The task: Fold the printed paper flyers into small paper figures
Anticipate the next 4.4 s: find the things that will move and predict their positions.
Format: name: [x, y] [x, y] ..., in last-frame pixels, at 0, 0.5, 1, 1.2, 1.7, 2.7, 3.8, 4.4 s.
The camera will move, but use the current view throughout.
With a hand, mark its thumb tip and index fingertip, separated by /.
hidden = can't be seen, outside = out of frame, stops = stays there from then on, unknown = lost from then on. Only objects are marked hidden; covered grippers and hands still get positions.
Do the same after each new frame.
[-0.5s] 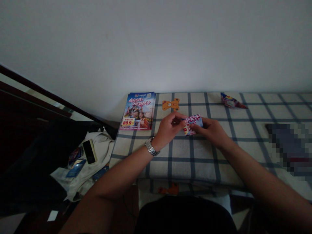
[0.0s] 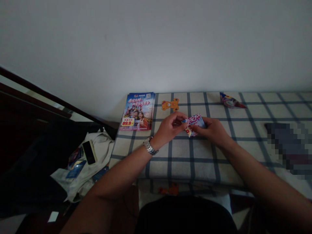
folded printed paper flyer: [194, 125] [192, 121] [192, 122] [190, 120] [188, 119] [185, 120] [190, 121] [190, 120]
left hand: [189, 125]/[187, 120] [186, 122]/[183, 118] [189, 125]/[185, 118] [187, 122]/[182, 115] [188, 124]/[184, 116] [187, 121]/[184, 122] [186, 119]/[185, 124] [183, 119]/[185, 116]
right hand: [190, 127]/[193, 129] [190, 126]/[189, 124] [189, 127]/[192, 128] [190, 126]/[190, 125] [190, 127]/[191, 127] [192, 126]/[195, 133] [193, 124]/[195, 127] [196, 122]/[194, 121]

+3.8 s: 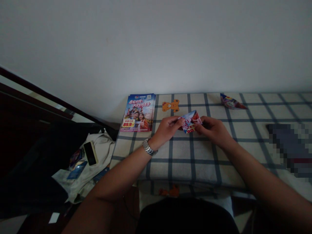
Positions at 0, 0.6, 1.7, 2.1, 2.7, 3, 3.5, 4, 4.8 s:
left hand: [187, 120]/[186, 125] [184, 120]/[185, 117] [183, 130]/[189, 122] [185, 134]/[190, 126] [185, 132]/[187, 124] [185, 128]/[186, 125] [184, 125]/[183, 125] [184, 124]/[181, 125] [185, 124]/[185, 122]
right hand: [193, 125]/[196, 128] [196, 123]/[195, 122] [194, 127]/[191, 123] [194, 129]/[189, 125] [194, 130]/[190, 129] [194, 128]/[190, 128] [194, 126]/[192, 124] [194, 124]/[191, 121] [191, 125]/[189, 118]

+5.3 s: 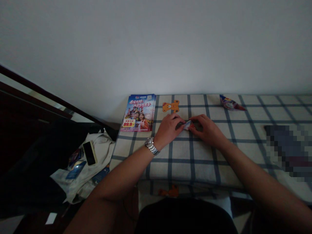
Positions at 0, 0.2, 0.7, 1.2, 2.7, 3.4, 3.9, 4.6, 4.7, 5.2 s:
left hand: [184, 126]/[185, 124] [184, 126]/[186, 124] [188, 124]/[191, 121] [189, 126]/[191, 123] [188, 122]/[189, 120] [186, 121]/[185, 122] [186, 120]/[184, 122] [186, 119]/[185, 122] [185, 119]/[186, 122] [190, 126]/[190, 123]
right hand: [190, 128]/[190, 121] [190, 129]/[191, 121] [192, 128]/[193, 120] [192, 125]/[192, 124] [196, 123]/[195, 124] [196, 122]/[197, 124] [197, 122]/[197, 124] [197, 122]/[197, 123] [197, 122]/[197, 124] [194, 126]/[193, 126]

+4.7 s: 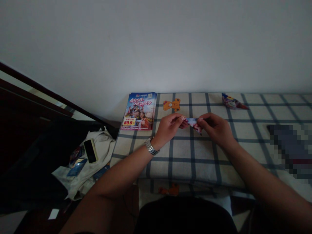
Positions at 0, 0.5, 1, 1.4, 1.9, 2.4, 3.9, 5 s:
folded printed paper flyer: [193, 124] [193, 128] [191, 122] [191, 126] [189, 130] [188, 126] stops
left hand: [186, 117]/[186, 120] [191, 125]/[191, 122] [188, 121]/[186, 122] [191, 126]/[192, 119] [191, 126]/[191, 125] [188, 121]/[186, 121] [188, 123]/[191, 120] [189, 123]/[191, 120]
right hand: [198, 121]/[198, 123] [195, 125]/[194, 125] [194, 125]/[193, 122] [194, 125]/[194, 125] [192, 126]/[192, 128] [196, 123]/[195, 122] [199, 119]/[196, 121] [197, 121]/[198, 120]

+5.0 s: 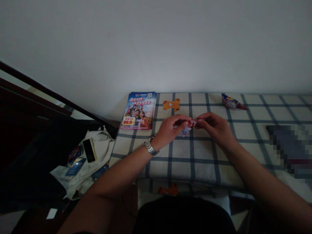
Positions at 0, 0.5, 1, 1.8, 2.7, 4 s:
right hand: [197, 121]/[198, 120] [198, 120]/[198, 121] [199, 119]/[199, 121] [196, 123]/[196, 123] [194, 124]/[198, 126] [196, 121]/[194, 127]

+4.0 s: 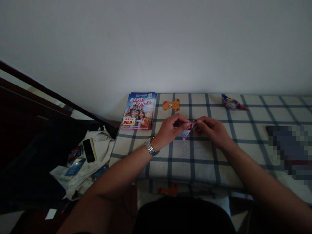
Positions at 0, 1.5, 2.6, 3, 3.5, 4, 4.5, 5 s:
left hand: [191, 125]/[189, 124] [191, 125]/[188, 124] [190, 125]/[189, 123] [189, 123]/[188, 121] [188, 122]/[187, 120] [188, 122]/[187, 120] [188, 122]/[186, 120] [189, 123]/[188, 117]
right hand: [196, 122]/[194, 127] [192, 128]/[195, 135] [194, 125]/[195, 129] [190, 128]/[191, 133] [190, 129]/[190, 131] [190, 130]/[192, 136] [190, 129]/[190, 132] [191, 128]/[193, 134]

